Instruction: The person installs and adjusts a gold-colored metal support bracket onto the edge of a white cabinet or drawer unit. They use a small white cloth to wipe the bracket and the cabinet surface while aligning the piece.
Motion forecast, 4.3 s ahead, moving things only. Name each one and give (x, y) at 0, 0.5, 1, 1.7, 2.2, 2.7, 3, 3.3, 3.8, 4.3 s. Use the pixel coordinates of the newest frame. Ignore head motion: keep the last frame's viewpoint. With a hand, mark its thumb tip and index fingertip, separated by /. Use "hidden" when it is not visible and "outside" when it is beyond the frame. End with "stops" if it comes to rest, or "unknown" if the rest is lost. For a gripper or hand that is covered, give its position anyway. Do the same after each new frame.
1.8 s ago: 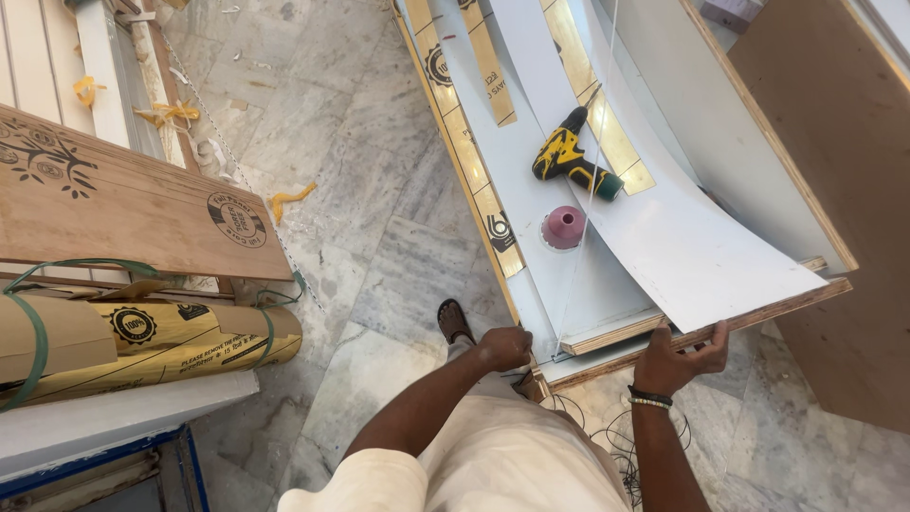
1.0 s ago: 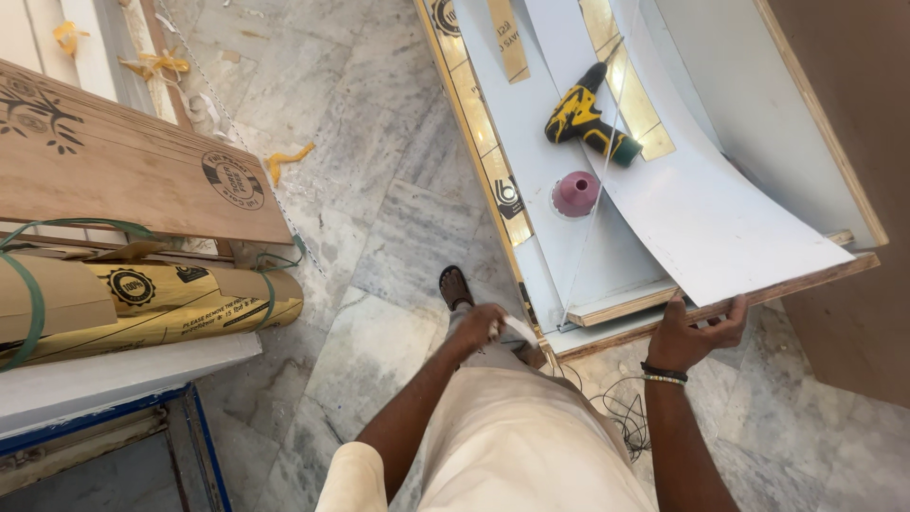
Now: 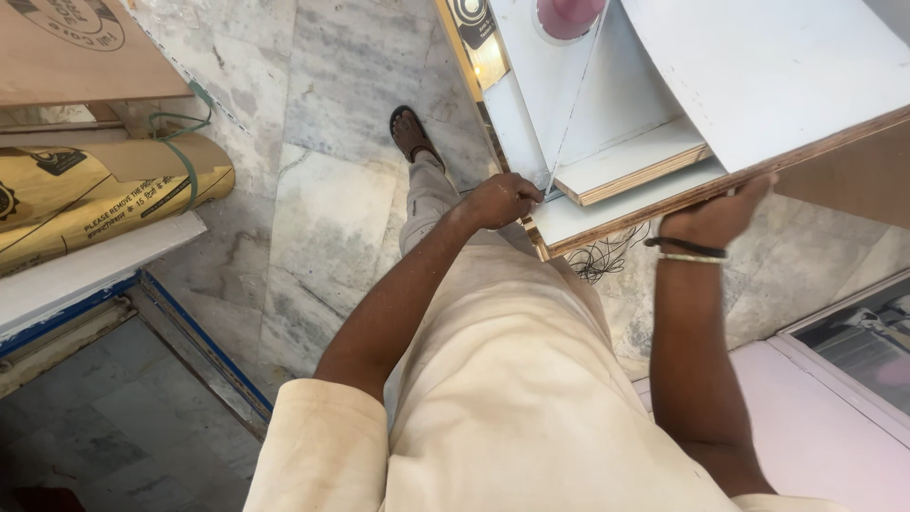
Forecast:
left hand: (531, 204)/(536, 200) (531, 211)/(532, 208) (530, 209)/(530, 208) (531, 207)/(526, 207) (509, 163)/(499, 179) (541, 213)/(545, 210) (544, 217)/(539, 214) (538, 219)/(543, 216) stops
right hand: (783, 186)/(750, 156) (757, 185)/(724, 138) (754, 187)/(717, 150) (706, 166)/(752, 158) (711, 165)/(746, 158) (758, 187)/(730, 154) (745, 187)/(737, 154) (758, 186)/(725, 158) (740, 184)/(741, 161) (752, 185)/(740, 166)

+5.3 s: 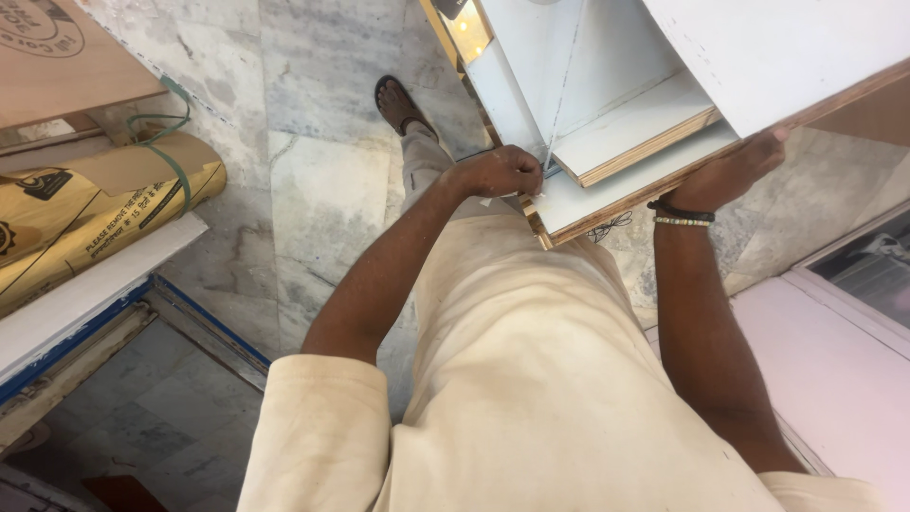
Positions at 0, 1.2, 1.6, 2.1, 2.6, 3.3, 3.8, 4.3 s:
crumpled white tape strip: (488, 201) (487, 214) (487, 165) (513, 172) (506, 177) (497, 184) (487, 175) (477, 166)
left hand: (537, 189)/(535, 194) (493, 180)/(498, 192) (516, 165)/(498, 168) (532, 179)/(537, 178) (501, 168)/(499, 173) (504, 191)/(512, 171) (517, 194)/(525, 181) (496, 168)/(496, 150)
right hand: (783, 139)/(761, 121) (786, 138)/(763, 114) (791, 135)/(766, 114) (787, 135)/(770, 121) (764, 125)/(767, 110) (751, 126)/(754, 105) (749, 147)/(779, 125) (773, 162)/(757, 135)

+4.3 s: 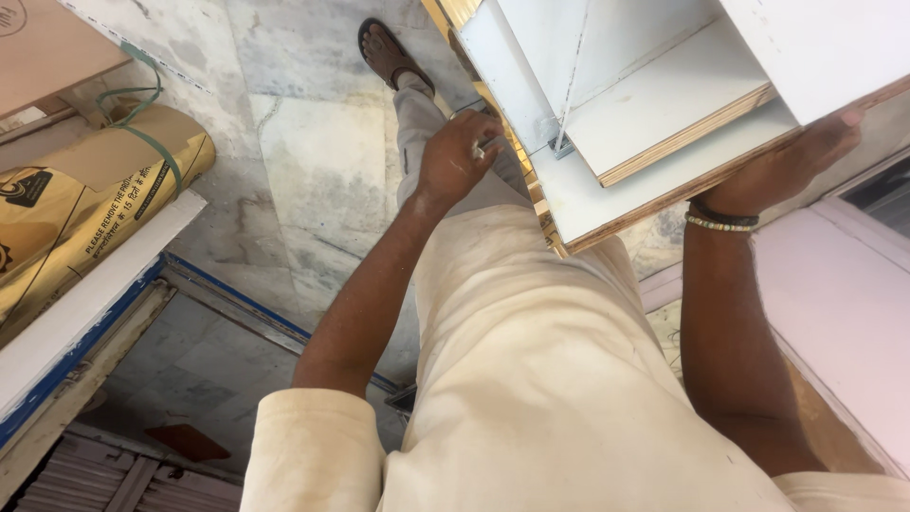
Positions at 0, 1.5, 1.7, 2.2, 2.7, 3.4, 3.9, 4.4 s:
left hand: (500, 151)/(498, 131) (510, 169)/(531, 142) (507, 173)/(536, 147) (525, 183)/(538, 155) (528, 170)/(543, 137) (529, 163)/(536, 149) (531, 170)/(540, 151) (540, 170)/(545, 164)
right hand: (832, 136)/(813, 97) (723, 130)/(733, 86) (720, 134)/(729, 89) (712, 142)/(713, 97) (716, 152)/(709, 104) (718, 154)/(707, 107) (716, 146)/(704, 97) (807, 130)/(795, 72)

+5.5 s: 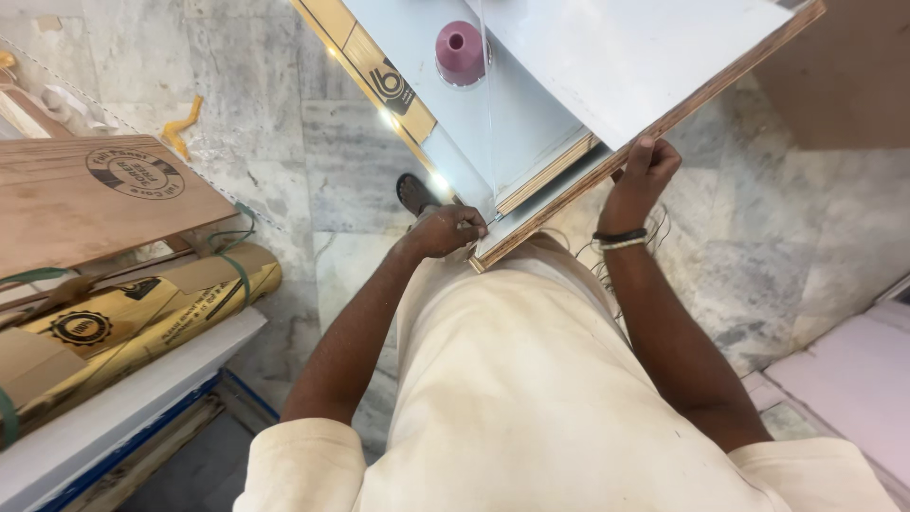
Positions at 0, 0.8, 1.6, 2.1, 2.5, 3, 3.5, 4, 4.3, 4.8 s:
crumpled white tape strip: (465, 225) hidden hidden (447, 287) (404, 282) (472, 246) (475, 232) (471, 241) (469, 246) (465, 253)
left hand: (482, 232)/(481, 231) (501, 231)/(494, 220) (475, 268)/(482, 272) (429, 285)/(446, 293) (388, 255)/(392, 254) (481, 247)/(488, 239) (492, 239)/(494, 238) (504, 233)/(502, 231) (501, 228)/(500, 227) (500, 224)/(501, 228)
right hand: (649, 137)/(651, 142) (732, 27)/(782, 15) (735, 38)/(780, 12) (702, 80)/(714, 63) (470, 239)/(473, 231) (471, 228)/(477, 230) (474, 224)/(478, 226) (474, 225)/(476, 224) (475, 223)/(478, 223) (481, 221)/(484, 221)

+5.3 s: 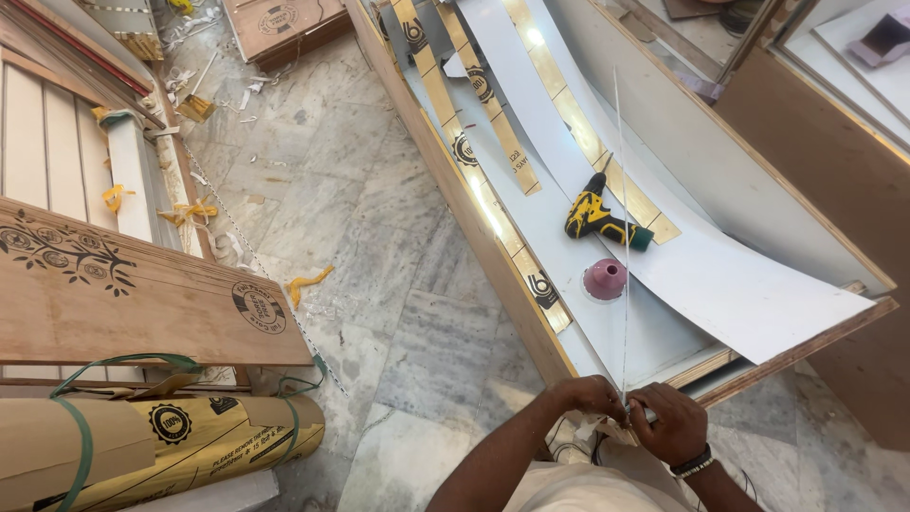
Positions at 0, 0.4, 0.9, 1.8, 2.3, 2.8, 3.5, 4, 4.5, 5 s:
crumpled white tape strip: (586, 424) (589, 437) (634, 456) (764, 511) (805, 435) (673, 387) (679, 389) (676, 389) (677, 389) hidden
left hand: (625, 422)/(618, 422) (621, 409)/(614, 416) (610, 449)/(610, 451) outside/(761, 486) (701, 464)/(667, 434) (643, 433)/(633, 416) (634, 424)/(624, 420) (643, 453)/(624, 415) (648, 443)/(625, 419) (630, 437)/(614, 410)
right hand: (635, 399)/(634, 399) (635, 399)/(634, 400) (632, 402)/(634, 400) (761, 480)/(738, 477) (831, 395)/(777, 407) (649, 371)/(655, 375) (660, 372)/(661, 374) (657, 373)/(659, 375) (658, 373)/(661, 376) (646, 367)/(650, 367)

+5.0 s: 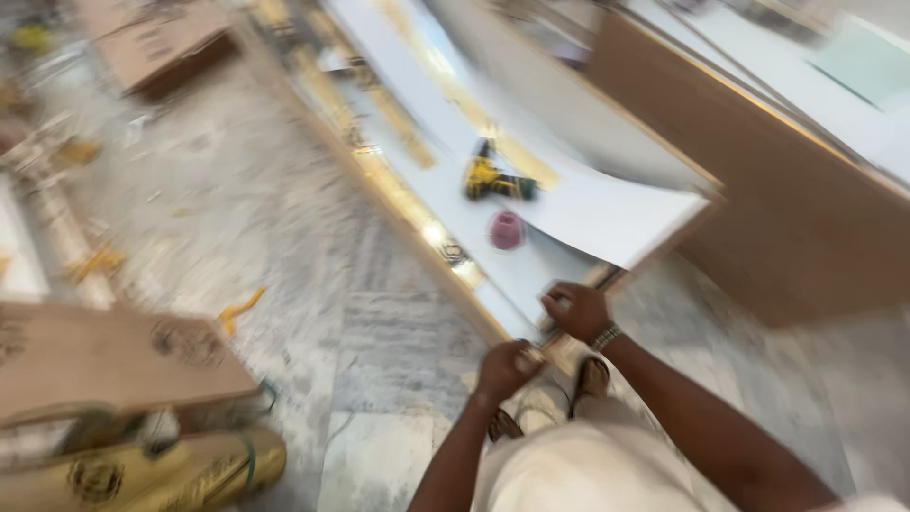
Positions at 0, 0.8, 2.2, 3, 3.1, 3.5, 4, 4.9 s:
left hand: (544, 364)/(529, 345) (592, 365)/(586, 366) outside outside outside outside outside outside
right hand: (543, 298)/(549, 299) (796, 324)/(781, 322) outside outside outside outside outside outside

